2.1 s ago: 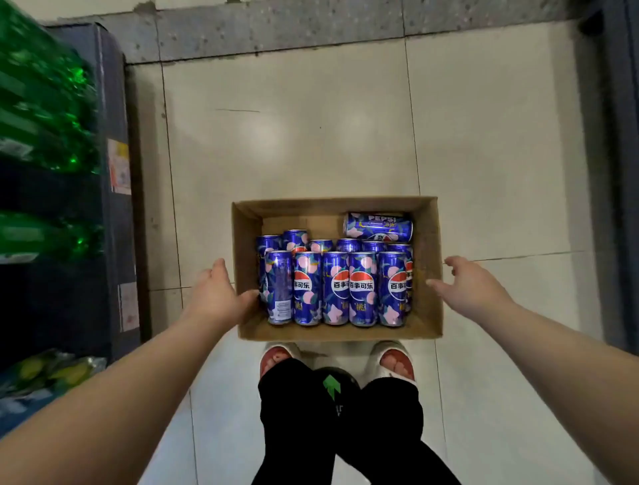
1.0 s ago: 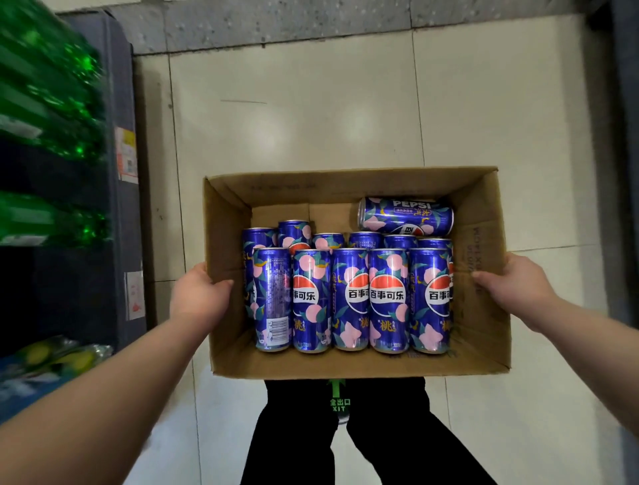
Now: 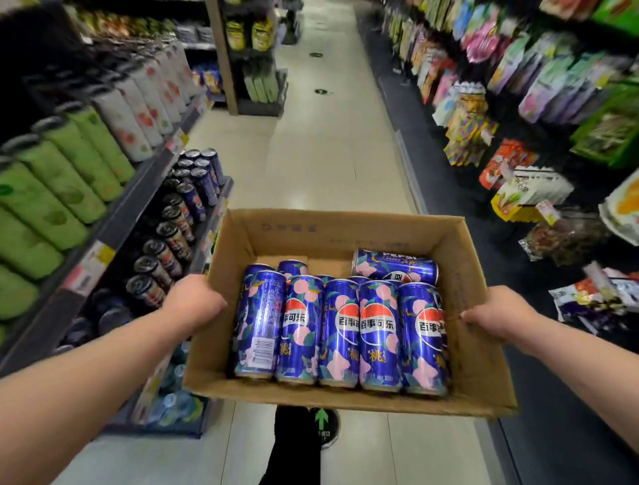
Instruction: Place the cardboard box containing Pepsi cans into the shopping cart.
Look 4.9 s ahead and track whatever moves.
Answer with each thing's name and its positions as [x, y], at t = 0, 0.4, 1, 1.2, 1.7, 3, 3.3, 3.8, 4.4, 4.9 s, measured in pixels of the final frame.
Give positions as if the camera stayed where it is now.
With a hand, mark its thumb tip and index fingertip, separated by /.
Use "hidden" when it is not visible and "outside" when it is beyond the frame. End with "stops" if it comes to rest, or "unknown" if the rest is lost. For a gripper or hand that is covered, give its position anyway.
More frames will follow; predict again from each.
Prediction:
open cardboard box: [346, 312] outside hidden hidden hidden outside outside outside outside outside
blue peach Pepsi can: [423, 338] [423, 338] [423, 338] [423, 338] [423, 338] [423, 338] [423, 338] [423, 338] [423, 338] outside
left hand: [223, 302]/[216, 298] outside unknown
right hand: [457, 314]/[466, 311] outside/[446, 462] outside outside outside outside outside outside outside outside

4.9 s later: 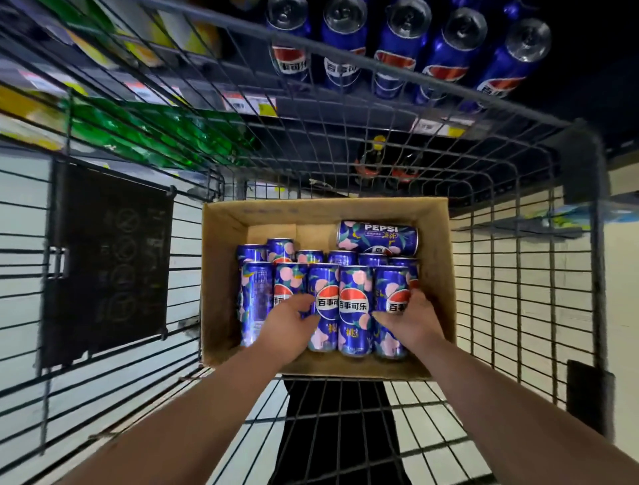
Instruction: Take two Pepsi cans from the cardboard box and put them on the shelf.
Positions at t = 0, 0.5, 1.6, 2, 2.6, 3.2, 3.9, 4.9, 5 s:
blue peach Pepsi can: [391, 312] [412, 309] [421, 320] [409, 272] hidden hidden hidden hidden hidden
blue peach Pepsi can: [355, 310] [355, 309] [361, 307] [293, 276] hidden hidden hidden hidden hidden
left hand: [317, 313]/[315, 296] [376, 317]/[336, 287] [377, 322]/[367, 303] [323, 288]/[298, 273] unknown
right hand: [371, 314]/[401, 289] [398, 310]/[423, 289] [404, 318]/[425, 297] [380, 277]/[408, 239] unknown

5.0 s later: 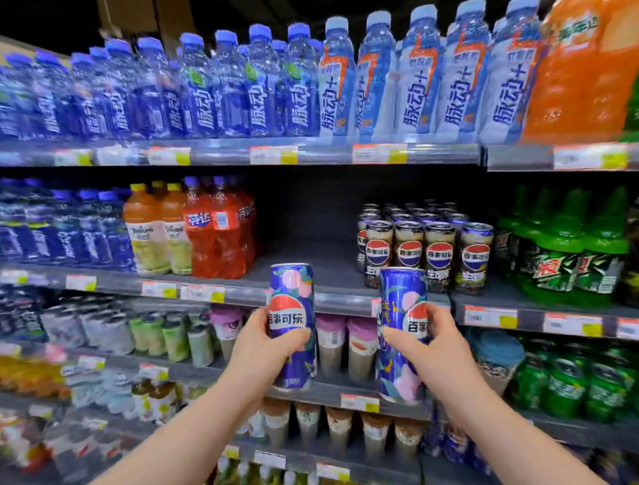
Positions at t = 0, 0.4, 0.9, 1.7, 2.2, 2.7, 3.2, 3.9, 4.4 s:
blue peach Pepsi can: [403, 335] [329, 253] [319, 235] [311, 230] [308, 229] [308, 230] [308, 228] [303, 230] [299, 228]
blue peach Pepsi can: [291, 326] [267, 255] [278, 231] [281, 225] [271, 232] [279, 227] stops
left hand: [311, 337]/[296, 314] [282, 264]/[268, 246] [286, 239]/[276, 224] [291, 233]/[282, 216] [279, 241]/[271, 221] [288, 232]/[277, 220] [296, 238]/[268, 217] [289, 278]/[290, 265] [288, 279]/[288, 266]
right hand: [380, 333]/[401, 308] [312, 257]/[334, 240] [307, 239]/[325, 226] [301, 237]/[316, 225] [302, 245]/[312, 235] [311, 248]/[329, 234] [301, 247]/[318, 235] [295, 245]/[307, 235] [285, 222]/[312, 205]

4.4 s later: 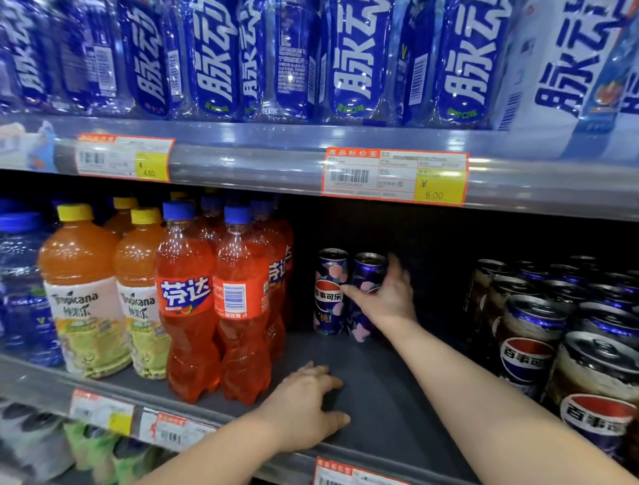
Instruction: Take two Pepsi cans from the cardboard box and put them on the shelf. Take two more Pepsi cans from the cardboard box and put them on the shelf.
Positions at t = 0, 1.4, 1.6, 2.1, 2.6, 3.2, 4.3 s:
blue peach Pepsi can: [365, 297] [354, 306] [340, 309] hidden hidden hidden hidden
left hand: [350, 410]/[345, 368] [344, 388]/[341, 362] [342, 428]/[345, 377] unknown
right hand: [342, 284]/[386, 254] [344, 319]/[360, 279] [382, 390]/[410, 336] unknown

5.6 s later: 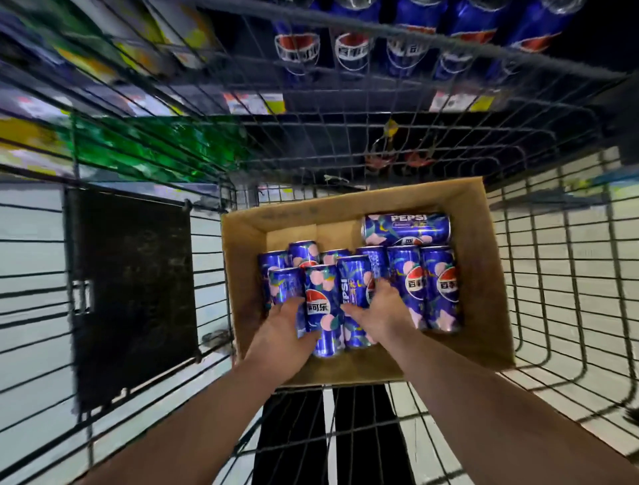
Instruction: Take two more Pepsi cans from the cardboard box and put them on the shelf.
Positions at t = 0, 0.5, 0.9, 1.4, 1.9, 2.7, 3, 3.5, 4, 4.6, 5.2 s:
blue peach Pepsi can: [357, 301] [404, 301] [408, 309] [420, 306] [261, 330] hidden hidden hidden hidden hidden hidden
blue peach Pepsi can: [323, 310] [330, 309] [349, 306] [312, 310] hidden hidden hidden hidden hidden hidden hidden
left hand: [318, 332]/[302, 298] [350, 310]/[303, 281] [366, 319]/[327, 290] [335, 303]/[313, 293] unknown
right hand: [340, 305]/[370, 289] [385, 306]/[411, 281] [387, 315]/[407, 293] [393, 307]/[423, 278] unknown

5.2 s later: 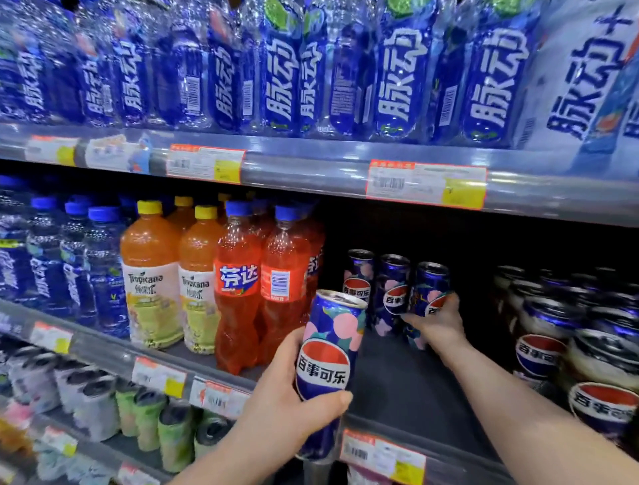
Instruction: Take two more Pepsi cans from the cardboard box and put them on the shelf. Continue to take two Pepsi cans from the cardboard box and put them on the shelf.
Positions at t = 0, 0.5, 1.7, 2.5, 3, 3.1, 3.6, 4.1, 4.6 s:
blue peach Pepsi can: [326, 375] [351, 345] [451, 318] [457, 312] [458, 309] [458, 309] [454, 306] [460, 334] hidden
left hand: [352, 407]/[329, 330] [374, 373]/[354, 313] [378, 397]/[367, 357] [379, 394]/[370, 360] [378, 394]/[369, 361] [378, 395]/[369, 362] [372, 369]/[366, 340] outside/[461, 453] unknown
right hand: [404, 318]/[432, 299] [406, 331]/[435, 302] [434, 301]/[468, 274] [442, 303]/[478, 268] [451, 296]/[473, 264] [455, 296]/[477, 263] [444, 300]/[468, 267] outside/[580, 452] unknown

